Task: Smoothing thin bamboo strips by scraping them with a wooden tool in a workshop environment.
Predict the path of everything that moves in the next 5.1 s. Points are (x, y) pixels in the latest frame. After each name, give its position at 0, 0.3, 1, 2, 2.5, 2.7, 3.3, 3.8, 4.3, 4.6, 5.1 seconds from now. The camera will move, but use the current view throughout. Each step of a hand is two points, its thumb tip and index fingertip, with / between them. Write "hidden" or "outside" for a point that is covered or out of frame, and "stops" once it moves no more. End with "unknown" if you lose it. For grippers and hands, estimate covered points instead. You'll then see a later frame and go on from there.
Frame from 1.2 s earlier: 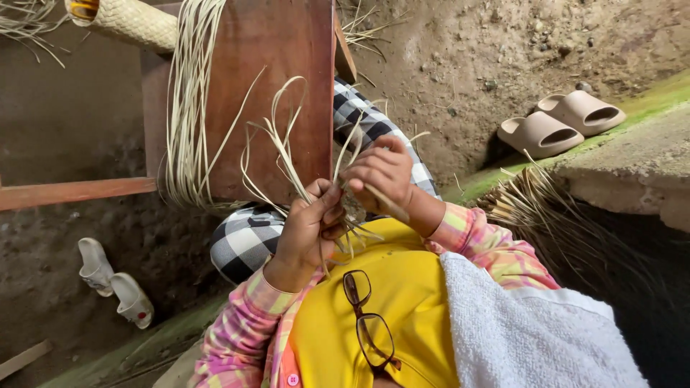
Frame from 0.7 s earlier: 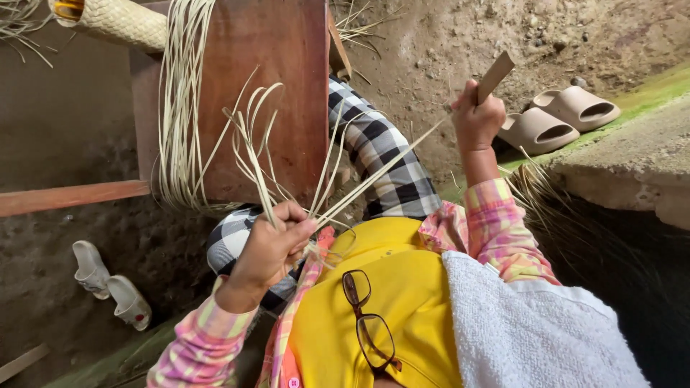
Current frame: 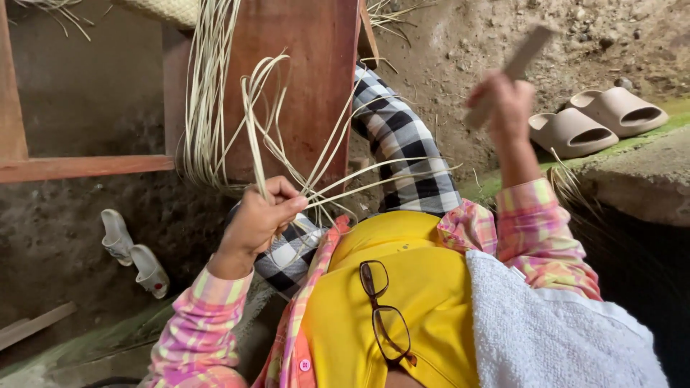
flat wooden scraping tool: (510, 78) (369, 127) (428, 65) (513, 54) (339, 144) (394, 97) (508, 54) (510, 79) (388, 183) (467, 70) (570, 40)
small bunch of thin bamboo strips: (265, 194) (293, 179) (295, 199) (270, 190) (308, 164) (296, 178) (265, 228) (291, 177) (319, 179) (321, 190) (266, 224)
left hand: (307, 201)/(297, 205) (331, 190)/(325, 188) (330, 222)/(329, 226) (303, 215)/(288, 224) (338, 176)/(338, 183) (338, 191)/(337, 195) (307, 261)/(300, 271) (334, 184)/(333, 179) (352, 177)/(348, 178) (362, 201)/(354, 206) (308, 259)/(300, 264)
right hand: (489, 77)/(482, 86) (351, 139)/(349, 149) (415, 77)/(425, 89) (499, 58)/(492, 68) (333, 154)/(348, 154) (381, 96)/(392, 111) (503, 55)/(497, 71) (493, 79)/(459, 102) (356, 163)/(351, 158) (453, 69)/(455, 67) (574, 25)/(552, 37)

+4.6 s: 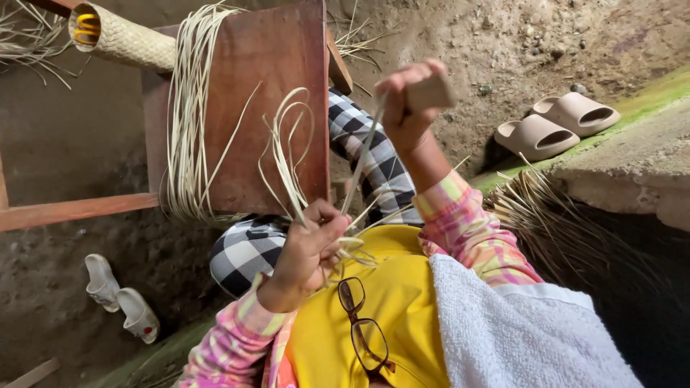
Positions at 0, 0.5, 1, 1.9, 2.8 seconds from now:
flat wooden scraping tool: (423, 95) (518, 59) (566, 51) (456, 76) (465, 84)
small bunch of thin bamboo strips: (302, 216) (253, 253) (243, 255) (285, 225) (292, 220)
left hand: (343, 222)/(336, 227) (297, 284)/(289, 290) (278, 281)/(268, 294) (329, 238)/(325, 248) (312, 239)/(301, 252)
right hand: (410, 95)/(411, 93) (519, 46)/(502, 57) (556, 46)/(539, 52) (443, 80)/(430, 82) (450, 88)/(443, 97)

